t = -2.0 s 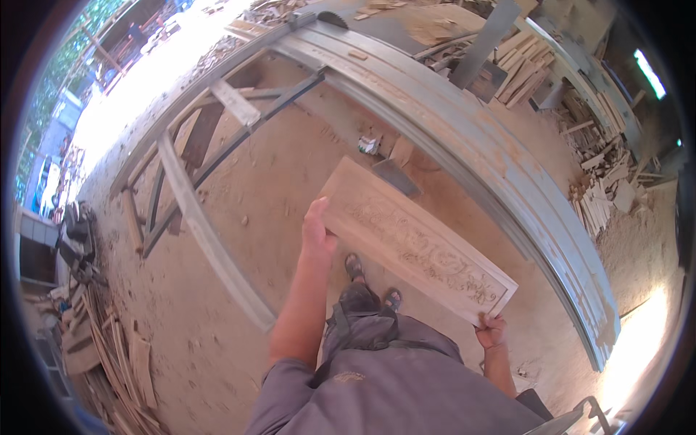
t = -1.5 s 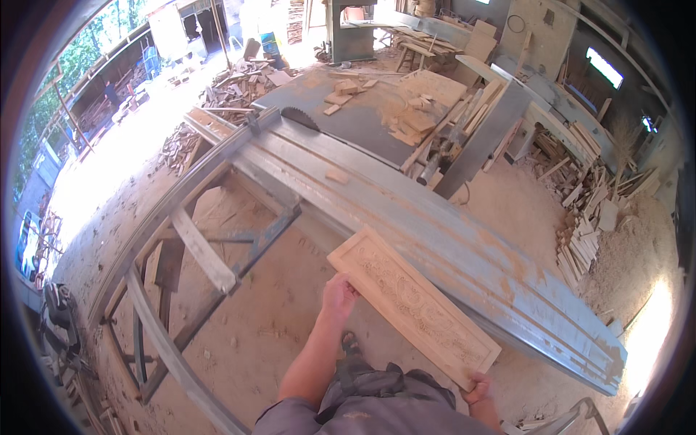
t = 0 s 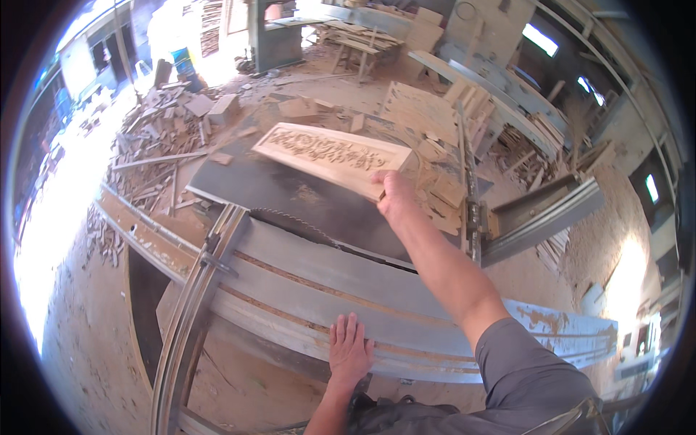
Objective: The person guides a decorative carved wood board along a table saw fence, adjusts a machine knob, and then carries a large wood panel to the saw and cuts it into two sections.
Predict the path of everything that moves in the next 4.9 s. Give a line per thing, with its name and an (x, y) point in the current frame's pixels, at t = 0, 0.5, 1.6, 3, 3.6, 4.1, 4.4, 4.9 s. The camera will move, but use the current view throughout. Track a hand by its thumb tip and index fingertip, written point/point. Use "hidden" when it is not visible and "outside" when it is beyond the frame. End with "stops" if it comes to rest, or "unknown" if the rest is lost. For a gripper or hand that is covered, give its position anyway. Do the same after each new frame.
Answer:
carved wooden board: (332, 156) (407, 246) (462, 228) (420, 301) (411, 310) (414, 304) (413, 299) (420, 274)
metal rip fence with blue base: (538, 221) (538, 221) (538, 221) (538, 221) (542, 218) (491, 164) (452, 199) (449, 209)
left hand: (371, 342)/(359, 324) (369, 346)/(360, 330) (477, 259)/(475, 233) (414, 316)/(419, 304) (408, 327)/(402, 311) (420, 328)/(408, 312) (424, 328)/(416, 311) (429, 302)/(428, 294)
right hand: (372, 175)/(377, 163) (467, 290)/(465, 280) (489, 288)/(491, 285) (491, 311)/(494, 299) (567, 221)/(565, 219) (498, 188)/(509, 172) (423, 206)/(420, 186) (506, 287)/(512, 275)

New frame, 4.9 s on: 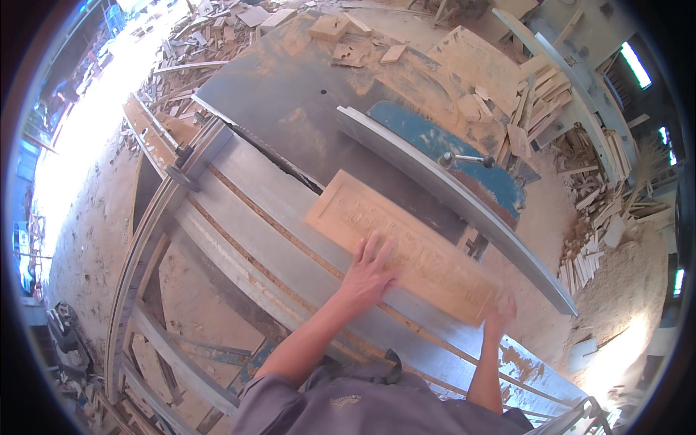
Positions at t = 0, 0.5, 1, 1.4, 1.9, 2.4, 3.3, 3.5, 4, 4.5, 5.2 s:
carved wooden board: (405, 246) (400, 210) (391, 214) (391, 214) (391, 214) (391, 214) (391, 212) (391, 209) (386, 215) (385, 223) (385, 223)
metal rip fence with blue base: (457, 187) (457, 187) (461, 186) (461, 191) (449, 185) (444, 190) (440, 179) (436, 182) (429, 187) (441, 180) (441, 190)
left hand: (393, 284)/(396, 274) (381, 230)/(385, 220) (407, 168)/(417, 159) (406, 168)/(416, 163) (408, 166)/(425, 156) (391, 179)/(404, 160) (332, 146)/(333, 119) (353, 169)/(358, 155) (391, 217)/(402, 205) (423, 139)/(428, 136) (321, 122)/(317, 100)
right hand: (497, 305)/(511, 295) (464, 291)/(468, 284) (545, 262)/(543, 267) (538, 273)/(538, 277) (544, 272)/(540, 274) (542, 274)/(539, 276) (536, 279)/(533, 283) (535, 277)/(532, 284) (536, 276)/(534, 282) (538, 276)/(537, 283) (539, 269)/(539, 277)

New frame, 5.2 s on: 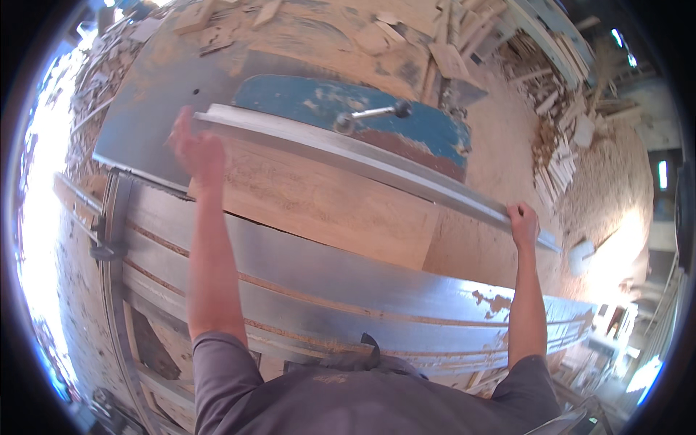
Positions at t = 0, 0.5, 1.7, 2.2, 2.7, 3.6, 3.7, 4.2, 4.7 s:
left hand: (199, 130)/(186, 109) (208, 147)/(204, 125) (318, 102)/(314, 103) (303, 106)/(299, 106) (312, 141)/(311, 120) (372, 194)/(369, 169) (363, 160)/(352, 139) stops
right hand: (510, 205)/(512, 212) (516, 203)/(518, 209) (534, 217)/(530, 228) (537, 209)/(537, 220) (531, 219)/(534, 223) (530, 213)/(531, 217) (526, 209)/(528, 216) (531, 208)/(532, 217) (532, 208)/(534, 218)

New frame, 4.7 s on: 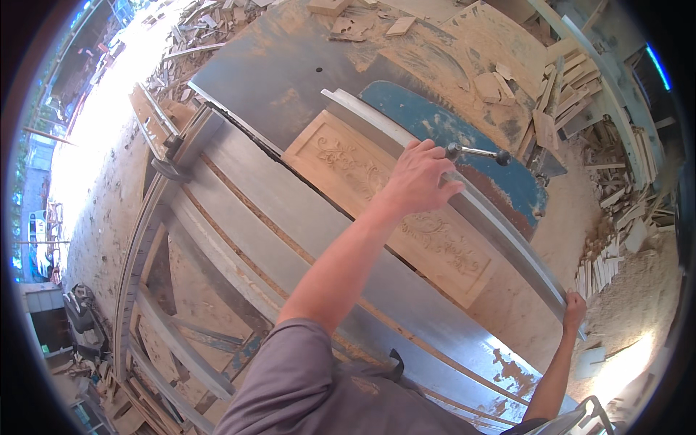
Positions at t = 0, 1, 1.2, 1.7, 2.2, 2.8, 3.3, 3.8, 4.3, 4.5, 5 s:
carved wooden board: (391, 207) (396, 204) (391, 202) (391, 204) (410, 207) (439, 237) (454, 316) (480, 392) (502, 423) stops
left hand: (453, 188)/(450, 172) (292, 151)/(304, 130) (254, 145)/(260, 130) (248, 141)/(248, 126) (305, 142)/(299, 121) (335, 151)/(329, 140) (362, 209)/(363, 186) (423, 393)/(431, 374) (368, 366)/(381, 352) stops
right hand: (571, 290)/(569, 301) (409, 265)/(410, 236) (407, 264)/(406, 239) (407, 266)/(404, 243) (402, 259)/(396, 237) (478, 285)/(504, 275) (508, 346)/(526, 340) (459, 398)/(477, 394) (401, 420)/(414, 410) (396, 418)/(409, 409) (415, 429)/(425, 422)

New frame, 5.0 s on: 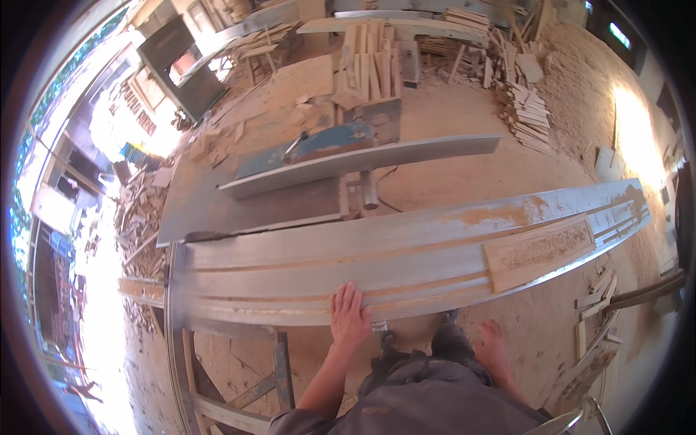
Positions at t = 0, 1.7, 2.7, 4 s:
carved wooden board: (541, 252) (547, 236) (544, 249) hidden
left hand: (367, 309)/(359, 293) (398, 259)/(383, 248) (368, 256)/(355, 243) (596, 298)/(593, 300)
right hand: (481, 341)/(482, 327) (530, 259)/(531, 242) (512, 251)/(517, 232) (581, 405)/(580, 404)

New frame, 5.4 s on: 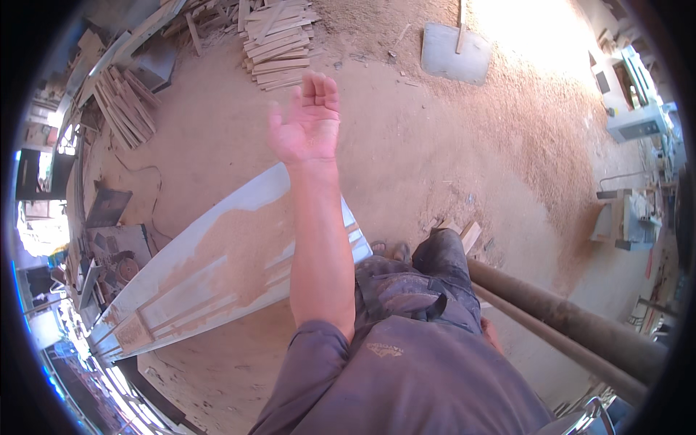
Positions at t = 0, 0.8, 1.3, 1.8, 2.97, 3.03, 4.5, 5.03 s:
left hand: (274, 107)/(306, 84) (222, 96)/(229, 91) (190, 187)/(194, 179) (221, 171)/(226, 167) (181, 242)/(184, 243) (185, 237)/(188, 240) (154, 229)/(156, 236) (162, 231)/(162, 239)
right hand: (470, 327)/(468, 321) (439, 39)/(433, 36) (407, 39)/(402, 39) (384, 45)/(381, 46) (179, 97)/(181, 102) (173, 106)/(176, 110) (167, 236)/(165, 238) (169, 239)/(169, 239)

